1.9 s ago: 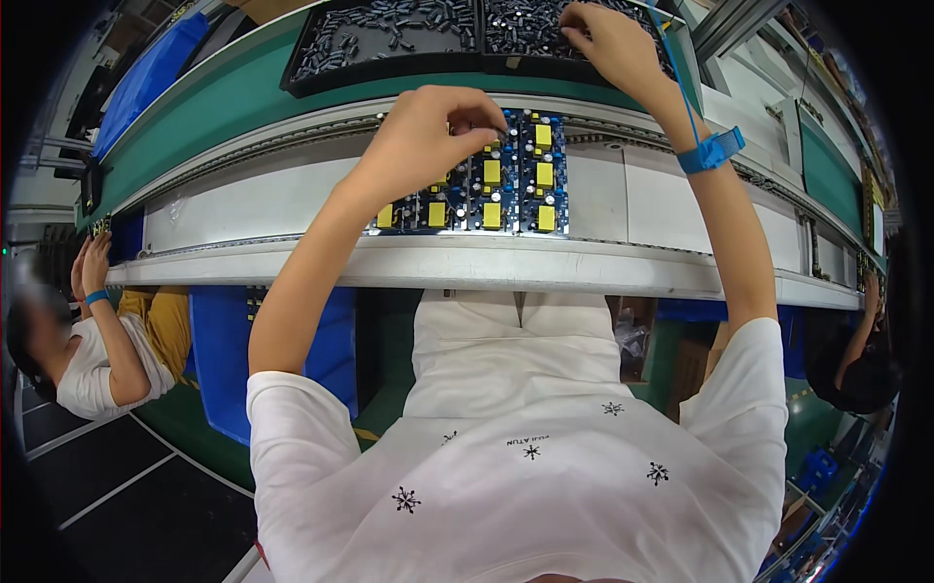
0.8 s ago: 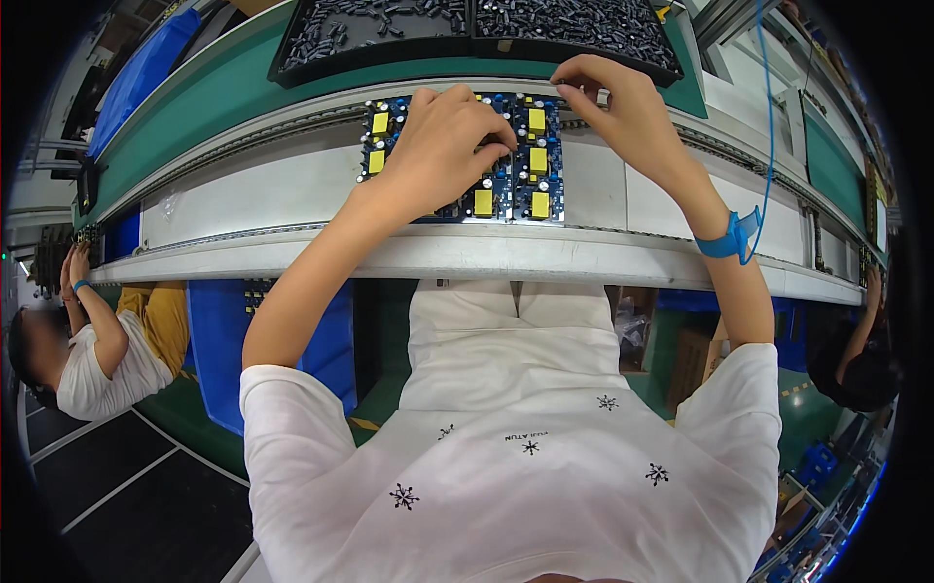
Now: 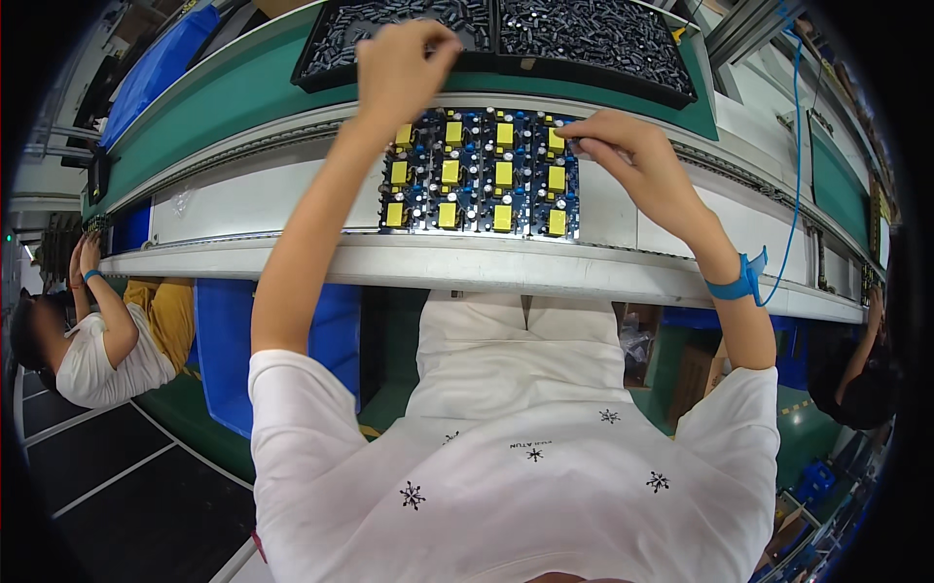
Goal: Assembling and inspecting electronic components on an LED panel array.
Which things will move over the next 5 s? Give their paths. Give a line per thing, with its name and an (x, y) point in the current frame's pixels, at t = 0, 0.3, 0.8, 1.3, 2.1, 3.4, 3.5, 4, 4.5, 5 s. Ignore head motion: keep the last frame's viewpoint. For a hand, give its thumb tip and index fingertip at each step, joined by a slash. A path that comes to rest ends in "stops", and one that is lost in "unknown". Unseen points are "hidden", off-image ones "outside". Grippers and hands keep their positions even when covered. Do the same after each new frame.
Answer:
blue circuit board panel with yellow transformers: (477, 172) (477, 172) (477, 172) (477, 172) (477, 172) (477, 172) (477, 172) (477, 172) (474, 174) (404, 171)
small black capacitor: (558, 134) (552, 158) (557, 177) hidden hidden hidden hidden hidden hidden hidden
small black capacitor: hidden hidden (459, 68) (472, 155) (487, 177) hidden hidden hidden hidden hidden
left hand: (457, 56)/(450, 49) (410, 45)/(405, 39) (449, 74)/(443, 64) (470, 163)/(469, 149) (482, 185)/(481, 173) (520, 213)/(510, 205) (519, 211)/(508, 203) (520, 217)/(512, 209) (503, 167)/(497, 156) (407, 41)/(404, 32)
right hand: (581, 146)/(565, 130) (567, 165)/(558, 151) (565, 178)/(557, 168) (539, 194)/(527, 176) (536, 197)/(527, 179) (576, 27)/(583, 26) (581, 23)/(587, 24) (604, 43)/(592, 39) (595, 193)/(586, 194) (539, 157)/(527, 152)

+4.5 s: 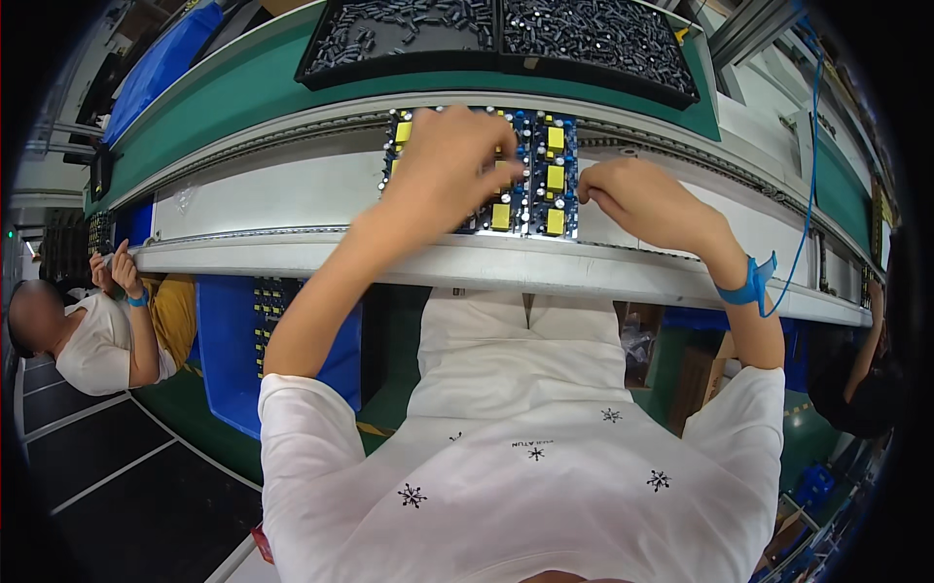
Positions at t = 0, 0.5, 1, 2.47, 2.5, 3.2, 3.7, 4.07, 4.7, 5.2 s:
blue circuit board panel with yellow transformers: (476, 172) (406, 170) stops
small black capacitor: hidden hidden (437, 45) (499, 120) (499, 120) hidden hidden hidden hidden hidden
small black capacitor: hidden hidden hidden hidden hidden hidden hidden (560, 102) (525, 127) (513, 149)
left hand: (505, 165)/(500, 154) (409, 39)/(406, 30) (432, 52)/(433, 38) (491, 121)/(497, 117) (491, 121)/(499, 120) (493, 124)/(499, 128) (492, 126)/(496, 125) (497, 134)/(503, 133) (464, 31)/(461, 18) (460, 13)/(452, 4)
right hand: (597, 191)/(589, 193) (541, 155)/(530, 151) (522, 113)/(514, 106) (557, 24)/(564, 19) (558, 23)/(565, 20) (574, 26)/(588, 21) (569, 84)/(572, 74) (564, 108)/(560, 101) (535, 128)/(531, 121) (526, 148)/(519, 139)

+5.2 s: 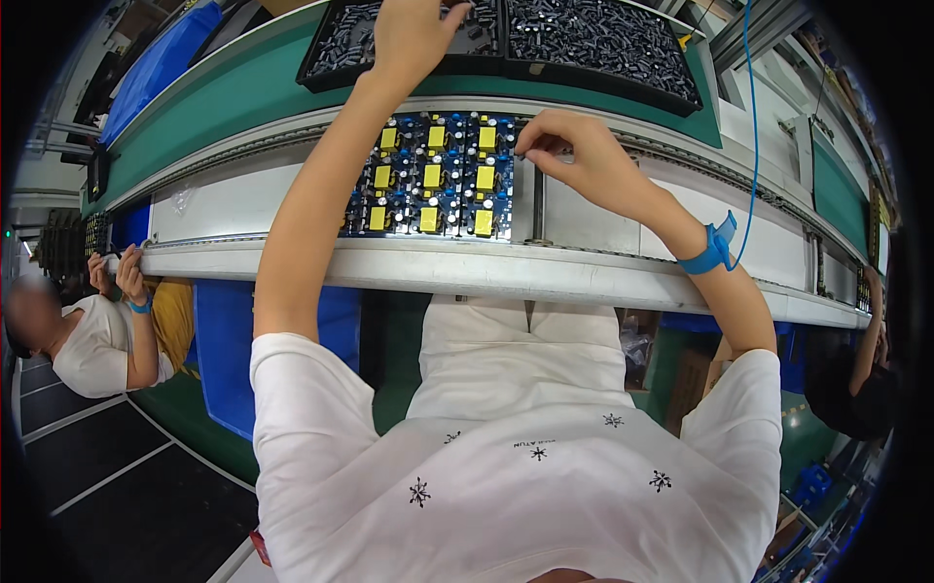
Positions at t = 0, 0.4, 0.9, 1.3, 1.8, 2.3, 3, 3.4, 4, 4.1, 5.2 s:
small black capacitor: (471, 6) (473, 98) (468, 140) (474, 144) (500, 154) hidden hidden hidden hidden hidden hidden
small black capacitor: hidden hidden hidden hidden hidden hidden hidden hidden (542, 164) (531, 182) (509, 198)
small black capacitor: hidden hidden hidden hidden hidden hidden hidden hidden hidden (471, 40) (467, 189)
left hand: (467, 17)/(459, 8) (472, 107)/(469, 91) (462, 148)/(464, 130) (466, 155)/(469, 138) (492, 164)/(495, 154) (501, 174)/(505, 169) (503, 176)/(505, 170) (502, 140)/(508, 131) (466, 19)/(467, 9) (453, 47)/(461, 36) (455, 197)/(463, 182)
right hand: (532, 155)/(525, 146) (519, 162)/(516, 141) (515, 162)/(512, 140) (517, 154)/(511, 130) (578, 31)/(584, 29) (578, 21)/(588, 26) (575, 27)/(580, 26) (577, 99)/(576, 92) (551, 171)/(542, 160) (542, 186)/(533, 174) (516, 203)/(512, 189)

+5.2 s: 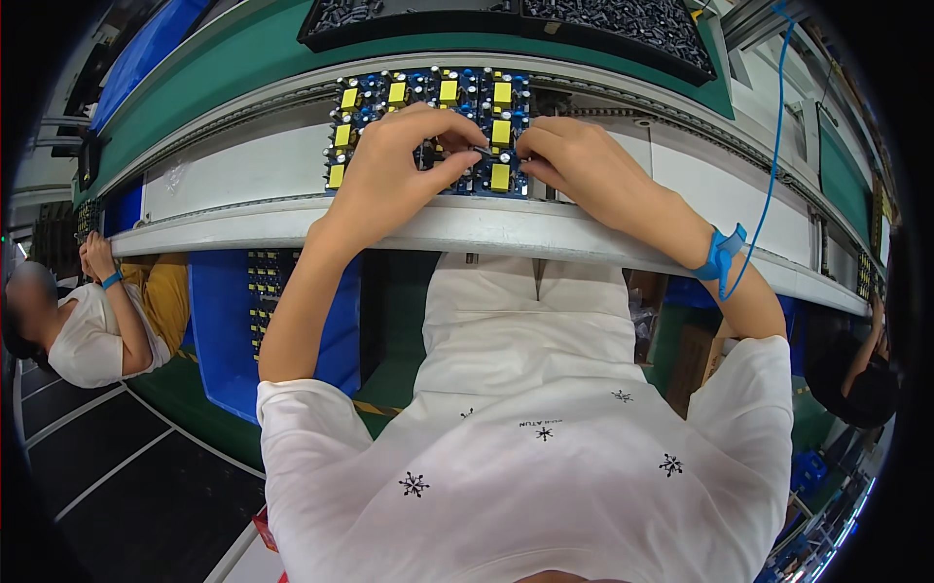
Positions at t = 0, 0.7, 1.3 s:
left hand: (468, 157)/(476, 141) (510, 172)/(514, 167) (511, 170)/(522, 164)
right hand: (530, 166)/(526, 151) (575, 164)/(576, 151) unknown

